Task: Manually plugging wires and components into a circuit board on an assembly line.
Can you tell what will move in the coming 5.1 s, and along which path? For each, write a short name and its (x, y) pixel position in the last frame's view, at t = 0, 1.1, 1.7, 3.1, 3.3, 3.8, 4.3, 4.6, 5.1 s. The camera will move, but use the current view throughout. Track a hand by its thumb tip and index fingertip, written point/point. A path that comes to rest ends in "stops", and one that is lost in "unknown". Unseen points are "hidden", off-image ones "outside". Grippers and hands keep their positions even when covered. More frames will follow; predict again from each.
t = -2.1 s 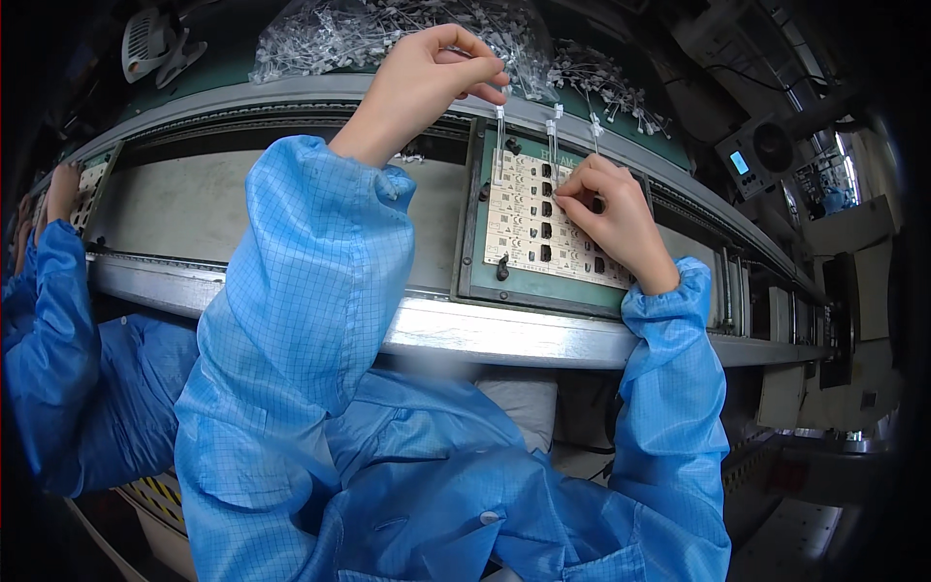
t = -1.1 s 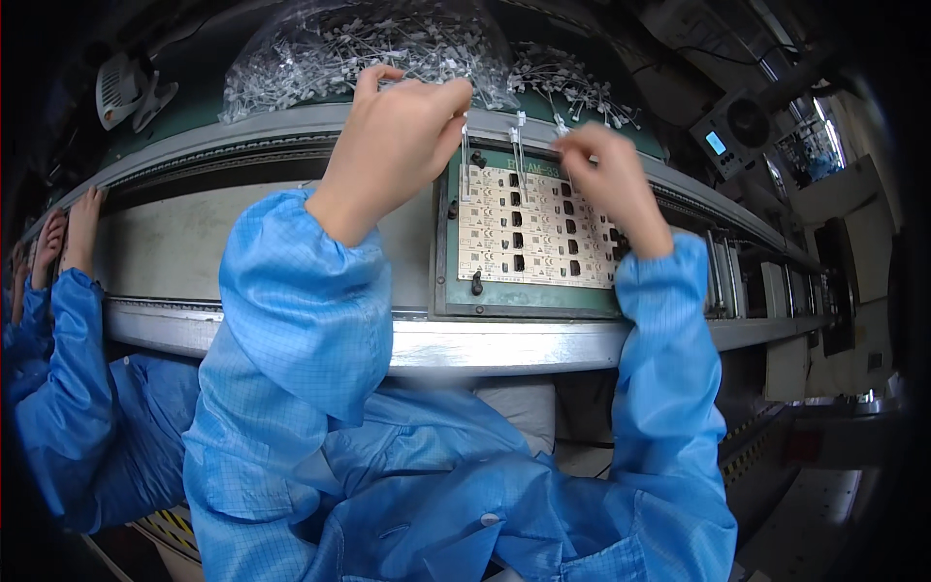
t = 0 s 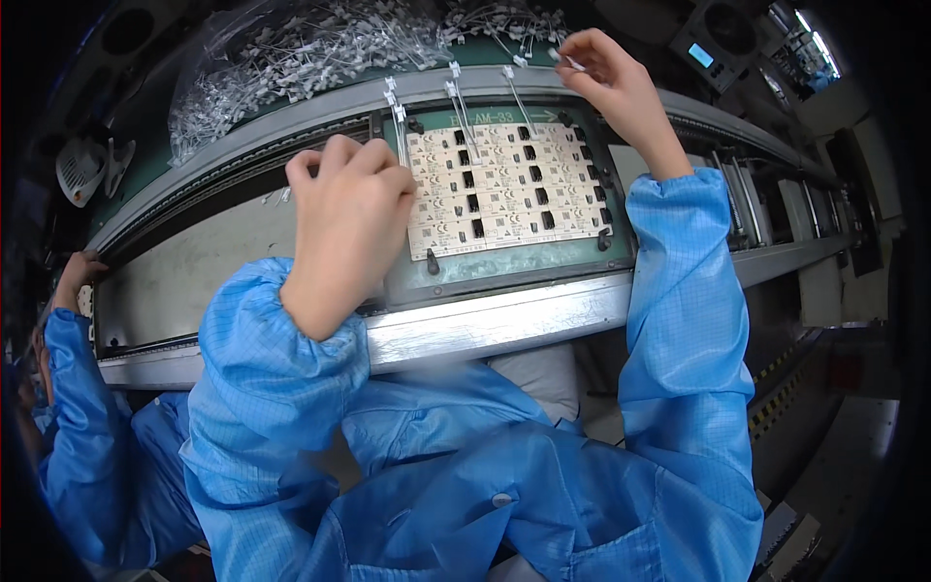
white wire with connector: (569, 61) (547, 93) (532, 113) stops
white wire with connector: hidden hidden hidden (399, 134) (409, 155) (411, 162) stops
white wire with connector: hidden hidden hidden hidden (503, 50) (533, 36) hidden hidden hidden
left hand: (405, 196)/(405, 194) (394, 223)/(401, 204) (459, 26)/(460, 23) (369, 179)/(382, 162) (393, 212)/(403, 198) (403, 216)/(401, 213) (397, 219)/(402, 213) (399, 220)/(403, 210) (405, 215)/(407, 208)
right hand: (561, 68)/(561, 53) (571, 101)/(562, 96) (544, 140)/(547, 136) (525, 44)/(518, 39) (519, 51)/(518, 44) (540, 40)/(549, 42) (583, 14)/(582, 6) (580, 20)/(574, 10) (584, 67)/(578, 54)

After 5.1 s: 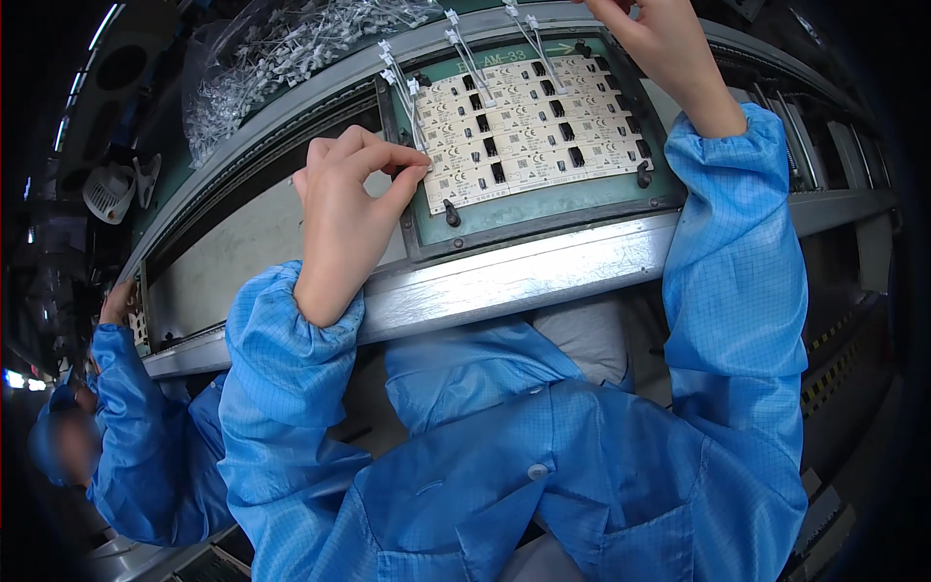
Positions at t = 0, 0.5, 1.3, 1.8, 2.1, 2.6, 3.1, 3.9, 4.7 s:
white wire with connector: hidden (524, 4) (538, 8) (550, 19) outside outside (469, 87) (482, 80) (490, 82)
white wire with connector: hidden hidden hidden hidden hidden hidden hidden (385, 77) (424, 83)
left hand: (416, 173)/(418, 166) (409, 176)/(411, 167) (420, 175)/(422, 167) (426, 180)/(426, 176) (427, 186)/(423, 169) outside outside (399, 86)/(407, 59) (407, 115)/(397, 105)
right hand: outside outside (570, 2)/outside (572, 6)/outside (561, 8)/outside outside (504, 115)/(502, 104) (519, 111)/(520, 101) (529, 114)/(529, 104)

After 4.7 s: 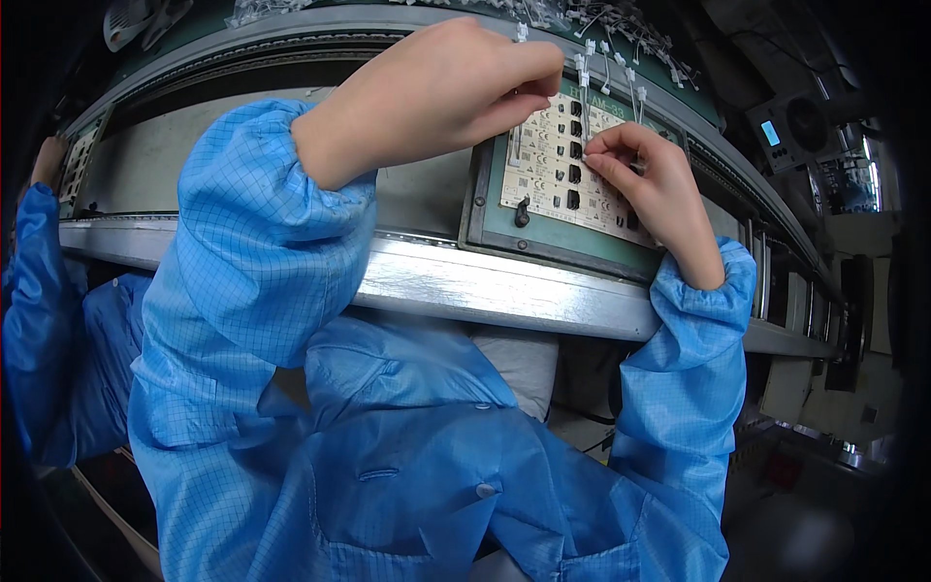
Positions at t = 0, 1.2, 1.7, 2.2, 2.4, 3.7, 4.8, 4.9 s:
white wire with connector: (554, 84) (560, 97) (550, 141) (554, 142) (550, 158) stops
white wire with connector: hidden (602, 76) (628, 76) (653, 76) (665, 77) (640, 159) (644, 140) (644, 141)
left hand: (535, 102)/(534, 89) (551, 137)/(552, 127) (481, 191)/(493, 182) (484, 186)/(498, 181) (478, 201)/(504, 189) (560, 28)/(560, 25) (635, 113)/(644, 110) (625, 113)/(631, 117)
right hand: (593, 160)/(595, 152) (611, 78)/(606, 67) (646, 77)/(639, 78) (683, 83)/(667, 75) (692, 82)/(690, 75) (645, 166)/(650, 153) (653, 186)/(658, 176) (652, 189)/(658, 178)

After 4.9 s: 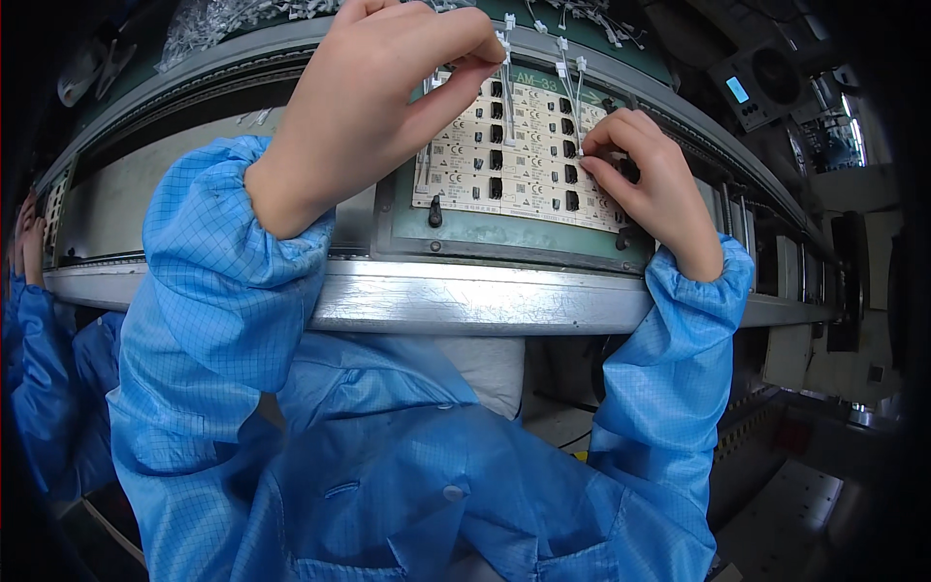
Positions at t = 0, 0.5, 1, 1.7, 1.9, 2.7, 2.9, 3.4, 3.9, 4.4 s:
white wire with connector: (500, 49) (504, 80) (505, 81) (520, 76) (519, 77) (508, 109) (515, 112) (515, 116) (523, 116) (519, 129)
left hand: (501, 77)/(498, 77) (502, 82)/(506, 81) (497, 69)/(509, 75) (502, 60)/(517, 66) (514, 75)/(535, 61) (494, 165)/(492, 163) (490, 157)/(489, 155) (483, 160)/(483, 157) (487, 160)/(492, 160) (501, 171)/(499, 157)
right hand: (590, 160)/(595, 147) (598, 161)/(603, 147) (596, 161)/(601, 152) (615, 170)/(600, 153) (629, 194)/(599, 164) (665, 14)/(668, 14) (683, 5)/(686, 8) (685, 16)/(690, 27) (690, 23)/(686, 33) (673, 52)/(674, 53)

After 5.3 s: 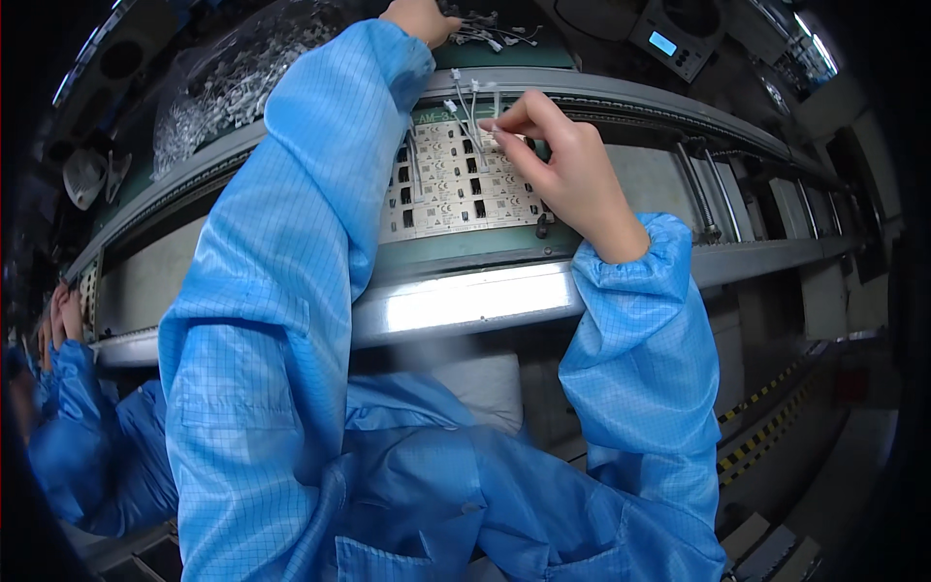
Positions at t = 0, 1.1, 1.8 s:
white wire with connector: (492, 125) (492, 151) (505, 148)
white wire with connector: (465, 23) hidden (365, 113)
left hand: (439, 26)/(423, 23) (415, 25)/(412, 18) (366, 144)/(370, 127)
right hand: (499, 135)/(504, 129) (513, 190)/(515, 186) (532, 155)/(518, 142)

